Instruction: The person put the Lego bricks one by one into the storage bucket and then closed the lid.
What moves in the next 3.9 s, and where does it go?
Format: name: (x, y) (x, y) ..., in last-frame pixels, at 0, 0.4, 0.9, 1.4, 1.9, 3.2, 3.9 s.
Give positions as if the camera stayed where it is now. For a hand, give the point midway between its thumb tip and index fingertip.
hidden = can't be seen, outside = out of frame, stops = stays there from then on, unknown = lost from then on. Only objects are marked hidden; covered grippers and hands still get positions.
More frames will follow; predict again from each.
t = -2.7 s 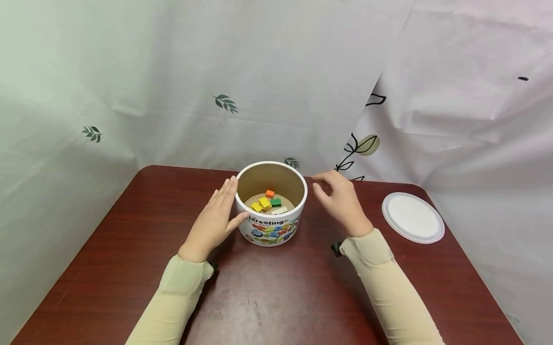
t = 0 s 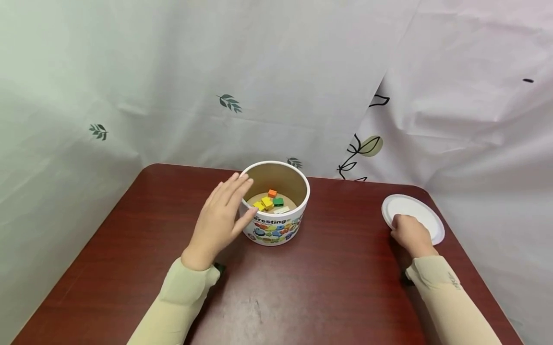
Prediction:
round white plastic lid: (413, 219) (401, 216) (383, 214) (359, 219) (349, 224) (359, 218) hidden
left hand: (249, 195) (300, 239) (330, 243) (334, 229) (332, 228) (316, 209) unknown
right hand: (396, 235) (388, 236) (375, 240) (358, 250) (359, 241) (375, 213) unknown

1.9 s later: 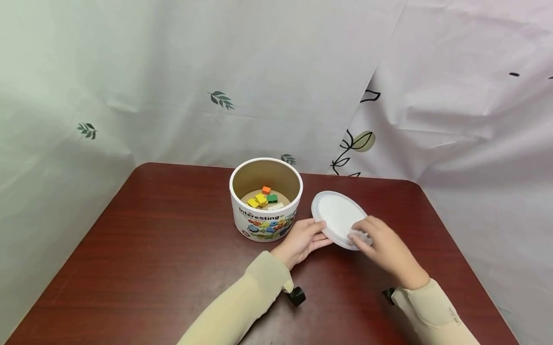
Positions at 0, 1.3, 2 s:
left hand: (325, 223) (308, 205) unknown
right hand: (352, 236) (366, 208) unknown

